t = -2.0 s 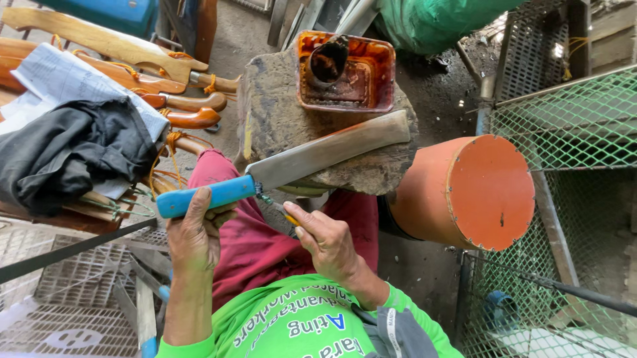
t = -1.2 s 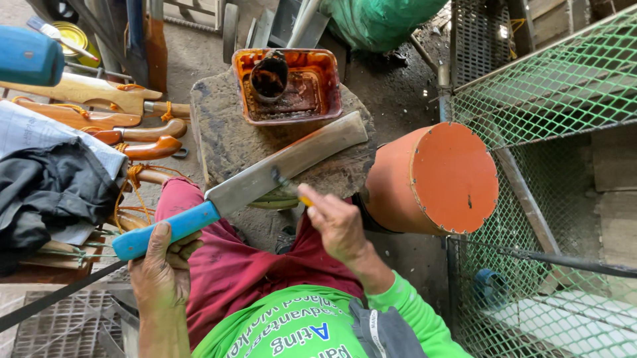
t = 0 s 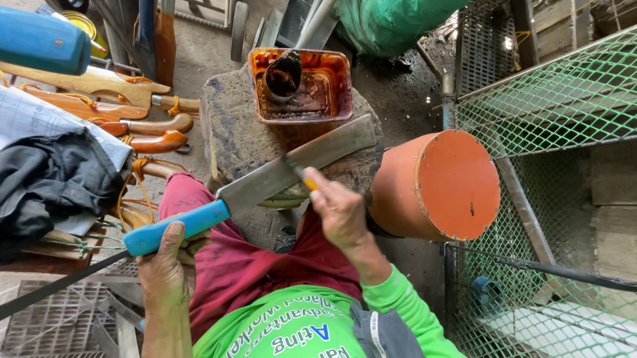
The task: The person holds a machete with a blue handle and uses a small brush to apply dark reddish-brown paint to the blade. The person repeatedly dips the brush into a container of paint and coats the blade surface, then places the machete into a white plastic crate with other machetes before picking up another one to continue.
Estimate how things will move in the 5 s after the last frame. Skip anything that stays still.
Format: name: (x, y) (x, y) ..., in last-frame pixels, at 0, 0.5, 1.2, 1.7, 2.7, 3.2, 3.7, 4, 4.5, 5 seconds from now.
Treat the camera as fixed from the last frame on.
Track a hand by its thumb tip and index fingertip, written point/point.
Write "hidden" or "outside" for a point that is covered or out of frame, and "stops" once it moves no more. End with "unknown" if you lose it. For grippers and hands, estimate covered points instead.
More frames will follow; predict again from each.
small brush with yellow handle: (304, 177) (306, 181) (381, 145) (393, 145) (397, 153) (391, 166) (399, 163) (394, 165) (381, 171) (386, 169)
left hand: (178, 227)/(181, 220) (179, 228)/(182, 220) (175, 234)/(184, 228) (166, 234)/(177, 229) (157, 231)/(177, 230) (157, 231)/(178, 229) (162, 228)/(179, 229) (165, 231)/(180, 230) (170, 225)/(183, 224) (174, 224)/(180, 223)
right hand: (315, 194)/(311, 170) (319, 196)/(315, 171) (386, 159)/(389, 138) (395, 161)/(398, 141) (398, 167)/(402, 148) (395, 179)/(400, 158) (403, 181)/(405, 162) (399, 180)/(399, 163) (388, 186)/(386, 167) (391, 181)/(391, 163)

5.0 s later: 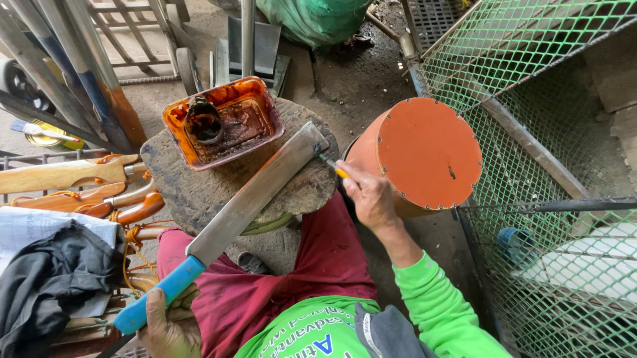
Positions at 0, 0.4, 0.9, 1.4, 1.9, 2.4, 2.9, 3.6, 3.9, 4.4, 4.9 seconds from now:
small brush with yellow handle: (335, 168) (343, 160) (299, 203) (282, 211) (308, 169) (316, 146) (316, 151) (323, 141) (315, 176) (302, 196) (283, 215)
right hand: (343, 178)/(339, 161) (352, 171)/(346, 154) (314, 213)/(303, 193) (301, 217)/(292, 198) (321, 176)/(313, 156) (327, 157)/(321, 139) (327, 156)/(321, 139) (334, 154)/(328, 136) (328, 185)/(320, 167) (317, 207)/(307, 190) (301, 225)/(290, 208)

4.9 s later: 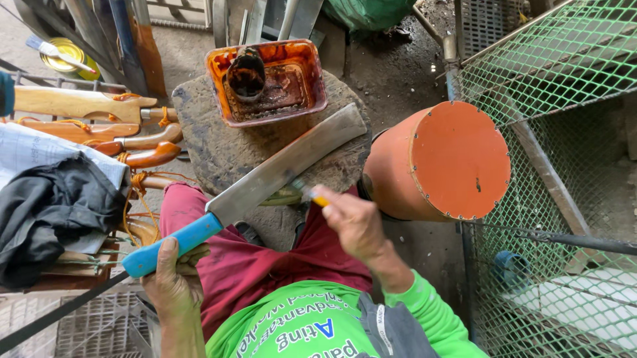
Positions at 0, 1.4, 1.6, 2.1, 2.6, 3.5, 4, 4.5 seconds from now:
small brush with yellow handle: (313, 195) (265, 231) (253, 241) (256, 246) (268, 234) (359, 162) (324, 178) (342, 158)
right hand: (328, 208)/(321, 189) (283, 243)/(270, 220) (270, 255)/(255, 233) (273, 255)/(257, 234) (286, 243)/(275, 224) (370, 176)/(366, 157) (336, 194)/(330, 173) (351, 166)/(346, 148)

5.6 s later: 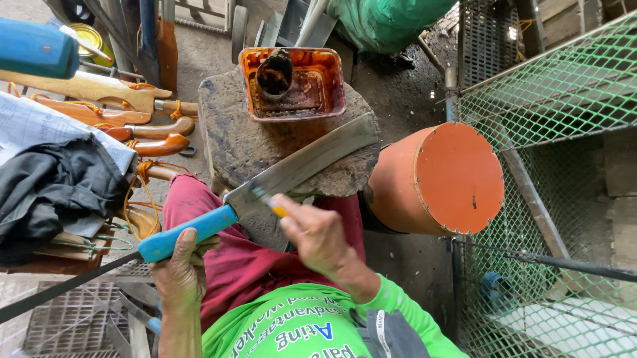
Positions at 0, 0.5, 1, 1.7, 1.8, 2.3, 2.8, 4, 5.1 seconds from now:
small brush with yellow handle: (274, 206) (353, 170) (344, 175) (390, 142) (392, 141) (382, 140) (397, 159) (328, 179) (257, 225)
right hand: (286, 217)/(279, 194) (359, 182)/(357, 162) (355, 189)/(352, 170) (396, 153)/(395, 136) (397, 150)/(398, 133) (386, 150)/(387, 132) (403, 167)/(404, 151) (338, 191)/(335, 170) (272, 236)/(262, 211)

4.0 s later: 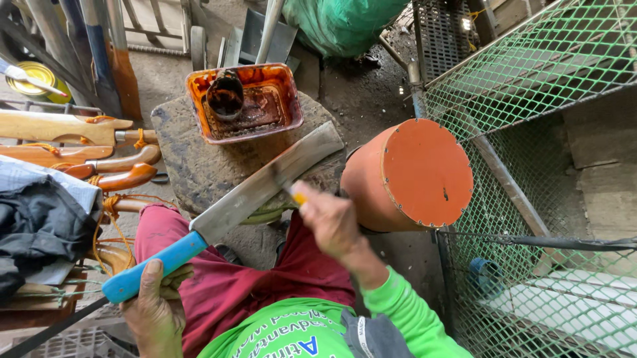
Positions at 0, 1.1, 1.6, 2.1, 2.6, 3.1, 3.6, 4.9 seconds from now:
machete with blue handle: (233, 206) (233, 208) (227, 213) (235, 210) (250, 216) (249, 215) (244, 214) (237, 221)
small brush with yellow handle: (294, 193) (226, 248) (302, 200) (355, 176) (343, 197) (292, 236) (296, 223) (302, 209)
left hand: (153, 264)/(160, 261) (157, 261)/(160, 257) (158, 271)/(132, 244) (169, 276)/(145, 256) (196, 300)/(141, 270) (183, 287)/(156, 269) (169, 279)/(162, 267) (153, 286)/(154, 276)
right hand: (305, 204)/(299, 184) (244, 258)/(230, 233) (312, 214)/(307, 193) (360, 188)/(357, 170) (353, 209)/(345, 191) (309, 251)/(300, 227) (311, 240)/(303, 217) (324, 220)/(317, 199)

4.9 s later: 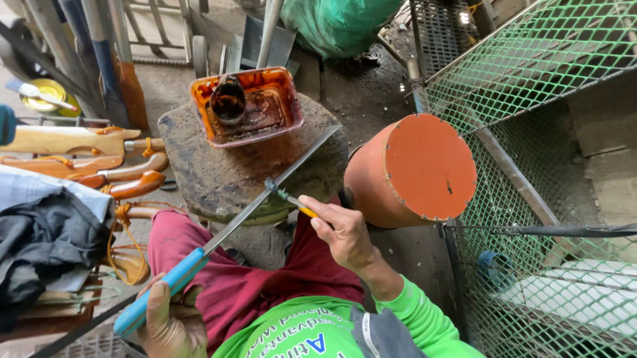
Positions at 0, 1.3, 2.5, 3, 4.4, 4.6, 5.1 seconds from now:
machete with blue handle: (237, 220) (226, 224) outside outside outside outside outside
small brush with yellow handle: (299, 204) (297, 230) outside outside outside stops
left hand: (156, 287)/(157, 278) (157, 287)/(145, 273) outside outside outside outside outside
right hand: (322, 214)/(313, 193) (314, 243)/(303, 222) outside outside outside outside outside

